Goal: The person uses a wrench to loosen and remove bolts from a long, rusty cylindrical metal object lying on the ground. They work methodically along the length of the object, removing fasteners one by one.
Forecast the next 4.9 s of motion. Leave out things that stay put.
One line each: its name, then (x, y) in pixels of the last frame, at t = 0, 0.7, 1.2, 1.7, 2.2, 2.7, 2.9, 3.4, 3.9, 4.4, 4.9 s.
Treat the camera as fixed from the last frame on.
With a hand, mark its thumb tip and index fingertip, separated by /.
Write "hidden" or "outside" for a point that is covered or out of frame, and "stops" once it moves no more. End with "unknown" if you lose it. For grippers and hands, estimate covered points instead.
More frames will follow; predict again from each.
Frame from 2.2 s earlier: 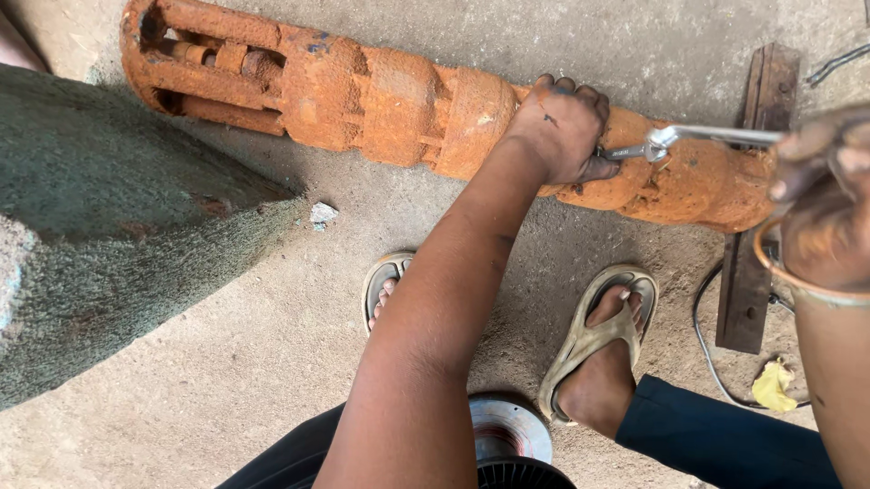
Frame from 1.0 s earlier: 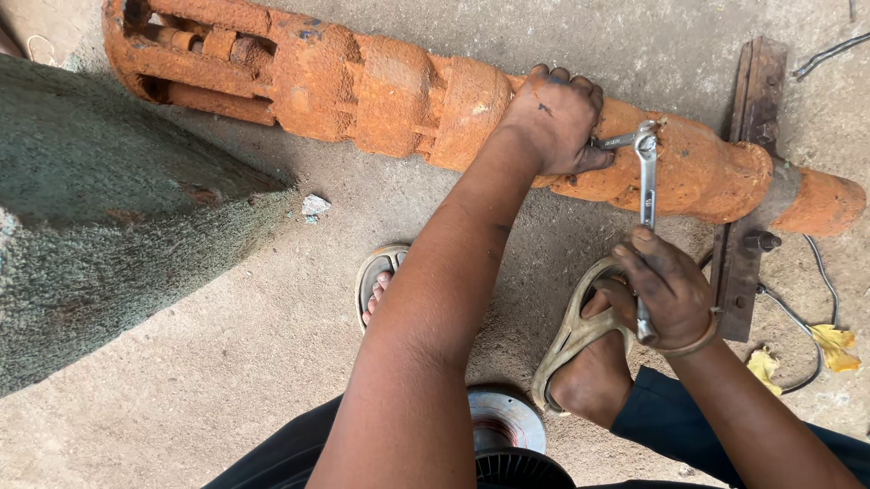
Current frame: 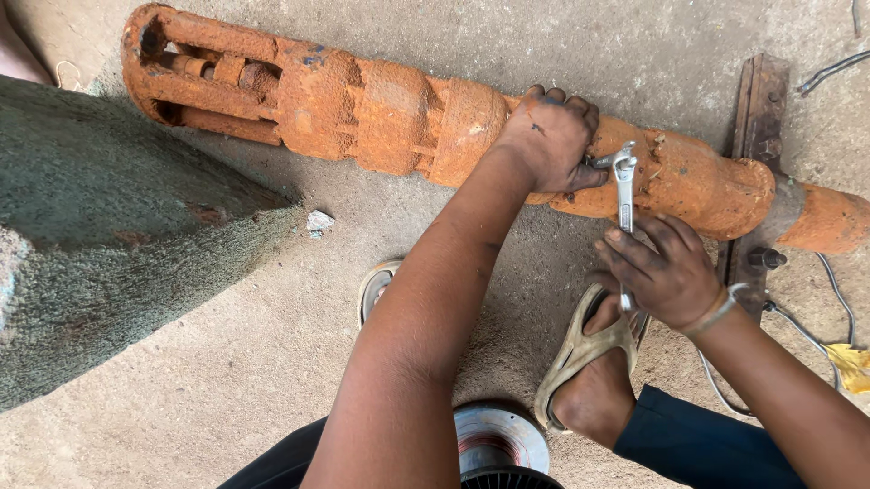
long silver ring wrench: (625, 228) (737, 79) (764, 116) (680, 100) (721, 127) (710, 131) (703, 116) (687, 113) (738, 109) (716, 107) (639, 95)
right hand: (599, 275)/(599, 248) outside/(780, 0) outside outside (821, 49)/(759, 72) (836, 40)/(793, 88) outside/(782, 18) (674, 20)/(658, 36) (779, 18)/(749, 41) outside/(740, 25) (611, 30)/(606, 43)

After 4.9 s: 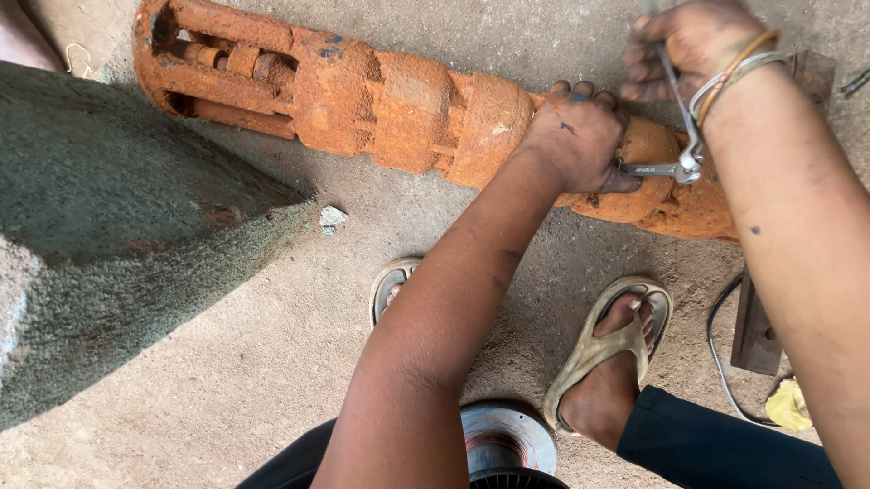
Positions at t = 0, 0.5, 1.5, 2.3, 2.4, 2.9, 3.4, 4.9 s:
long silver ring wrench: (676, 88) (682, 90) (779, 102) (648, 96) (635, 108) (643, 111) (797, 118) (732, 20)
short silver open-end wrench: (635, 170) (635, 168) (628, 171) (619, 173) (619, 172) (622, 174) (632, 165) (652, 136)
left hand: (633, 193)/(600, 127) (634, 193)/(602, 133) (626, 193)/(598, 125) (617, 195)/(589, 137) (618, 195)/(594, 129) (622, 196)/(600, 124) (629, 191)/(592, 123) (597, 154)/(595, 111)
right hand: (648, 16)/(641, 31) (662, 20)/(655, 28) (842, 34)/(798, 58) (634, 20)/(633, 47) (612, 43)/(613, 66) (642, 44)/(637, 58) (718, 150)/(751, 117) (650, 120)/(649, 115)

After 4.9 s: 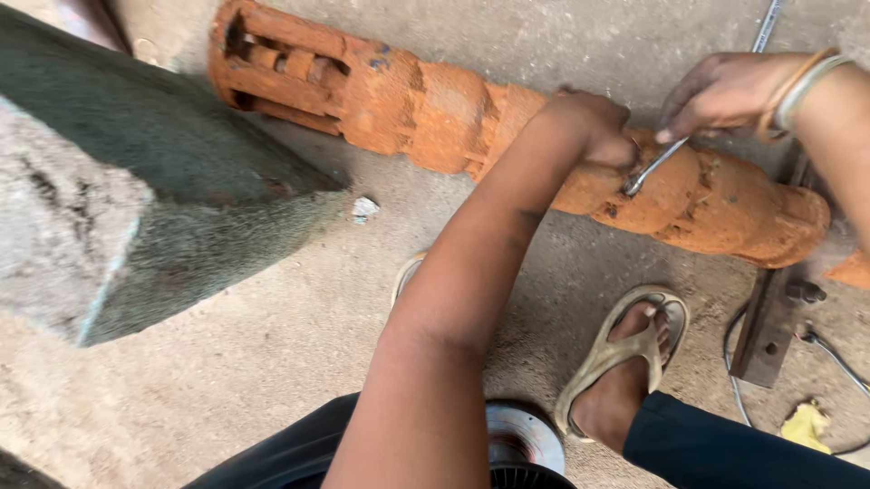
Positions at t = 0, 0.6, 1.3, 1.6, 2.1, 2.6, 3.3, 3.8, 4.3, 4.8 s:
short silver open-end wrench: (665, 155) (692, 201) (648, 225) (642, 214) (667, 174) (676, 209) (642, 211) (689, 161) (696, 165) (658, 214)
left hand: (615, 166)/(613, 129) (642, 143)/(585, 123) (640, 140)/(590, 109) (639, 140)/(594, 109) (641, 145)/(600, 101) (643, 148)/(600, 118) (644, 150)/(592, 121) (623, 187)/(610, 114) (625, 186)/(616, 114) (608, 195)/(620, 116)
right hand: (664, 140)/(663, 136) (679, 209)/(692, 188) (641, 233)/(650, 203) (639, 228)/(645, 200) (658, 174)/(672, 152) (674, 199)/(674, 187) (646, 225)/(641, 198) (700, 151)/(692, 147) (695, 170)/(686, 164) (660, 216)/(653, 213)

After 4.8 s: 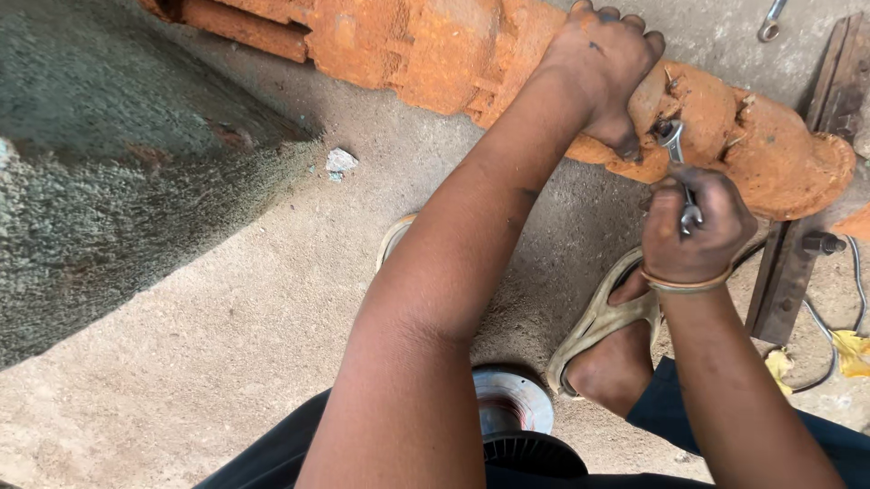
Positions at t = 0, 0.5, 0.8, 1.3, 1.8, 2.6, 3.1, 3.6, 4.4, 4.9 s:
short silver open-end wrench: (682, 177) (738, 95) (728, 134) (700, 152) (727, 94) (737, 36) (686, 185) (635, 215) (658, 158) (708, 109)
left hand: (620, 155)/(638, 54) (624, 150)/(642, 47) (621, 153)/(636, 52) (619, 148)/(634, 57) (631, 151)/(645, 53) (623, 172)/(631, 52) (571, 192)/(575, 66) (568, 168)/(594, 49) (591, 156)/(623, 45) (594, 156)/(622, 50)
right hand: (684, 180)/(676, 177) (768, 69)/(778, 70) (743, 123)/(753, 125) (713, 166)/(709, 168) (750, 72)/(744, 59) (697, 4)/outside (674, 193)/(680, 170) (628, 219)/(640, 203) (671, 154)/(654, 156) (689, 95)/(674, 104)

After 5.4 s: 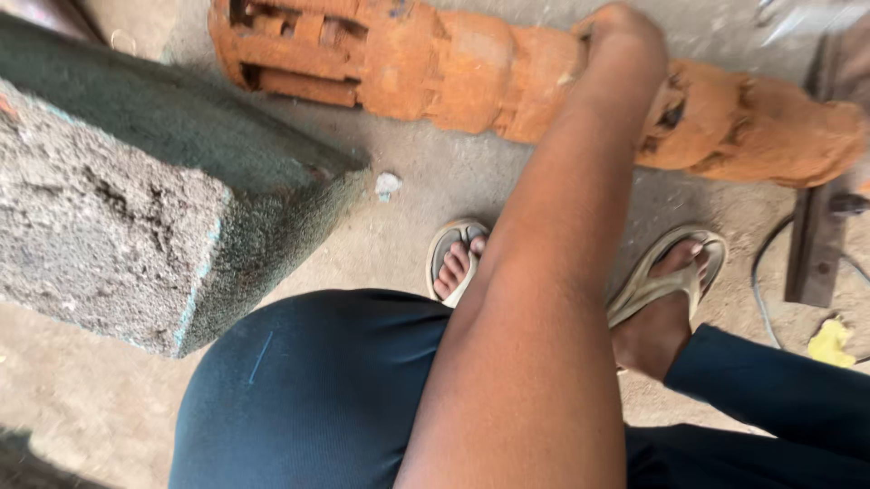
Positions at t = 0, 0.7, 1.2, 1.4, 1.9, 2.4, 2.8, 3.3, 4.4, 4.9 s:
short silver open-end wrench: (822, 16) (676, 155) (714, 114) (740, 129) (723, 146) (685, 153) (733, 93) (728, 148) (717, 125) (722, 148)
left hand: (617, 138)/(629, 44) (624, 134)/(629, 47) (628, 139)/(631, 56) (627, 137)/(627, 56) (620, 147)/(630, 46) (615, 152)/(629, 55) (624, 153)/(645, 57) (626, 152)/(649, 53) (617, 162)/(642, 63) (625, 159)/(645, 64)
right hand: (744, 128)/(732, 133) (685, 176)/(674, 171) (759, 77)/(751, 79) (745, 74)/(738, 78) (736, 137)/(732, 148) (690, 165)/(685, 173) (752, 79)/(745, 72) (747, 138)/(760, 154) (750, 102)/(753, 98) (742, 153)/(756, 160)

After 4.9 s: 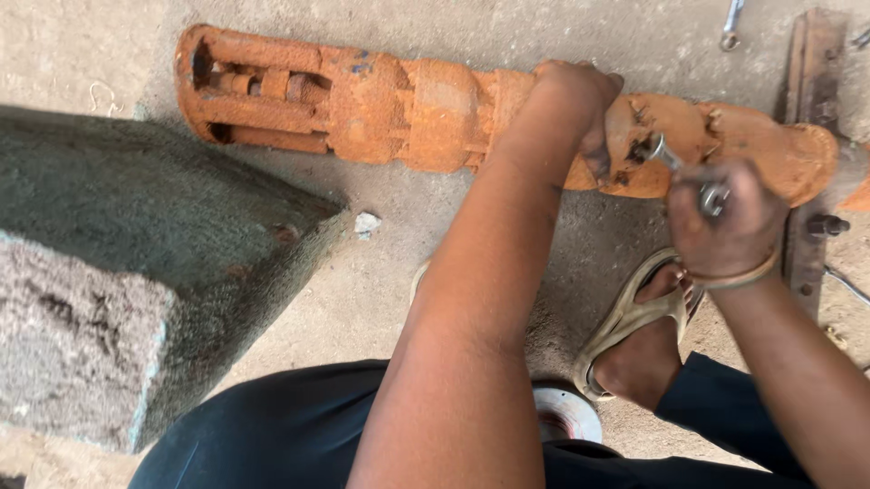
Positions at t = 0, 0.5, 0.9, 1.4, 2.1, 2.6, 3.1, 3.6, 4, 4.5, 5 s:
short silver open-end wrench: (682, 171) (687, 153) (782, 100) (659, 190) (756, 130) (657, 195) (656, 184) (661, 118) (722, 110) (670, 201) (661, 203)
right hand: (702, 176)/(716, 182) (698, 137)/(702, 134) (768, 112)/(778, 121) (666, 196)/(685, 192) (757, 114)/(750, 116) (663, 197)/(662, 194) (662, 187)/(660, 190) (665, 105)/(675, 127) (733, 82)/(723, 90) (672, 209)/(667, 194) (661, 212)/(656, 196)

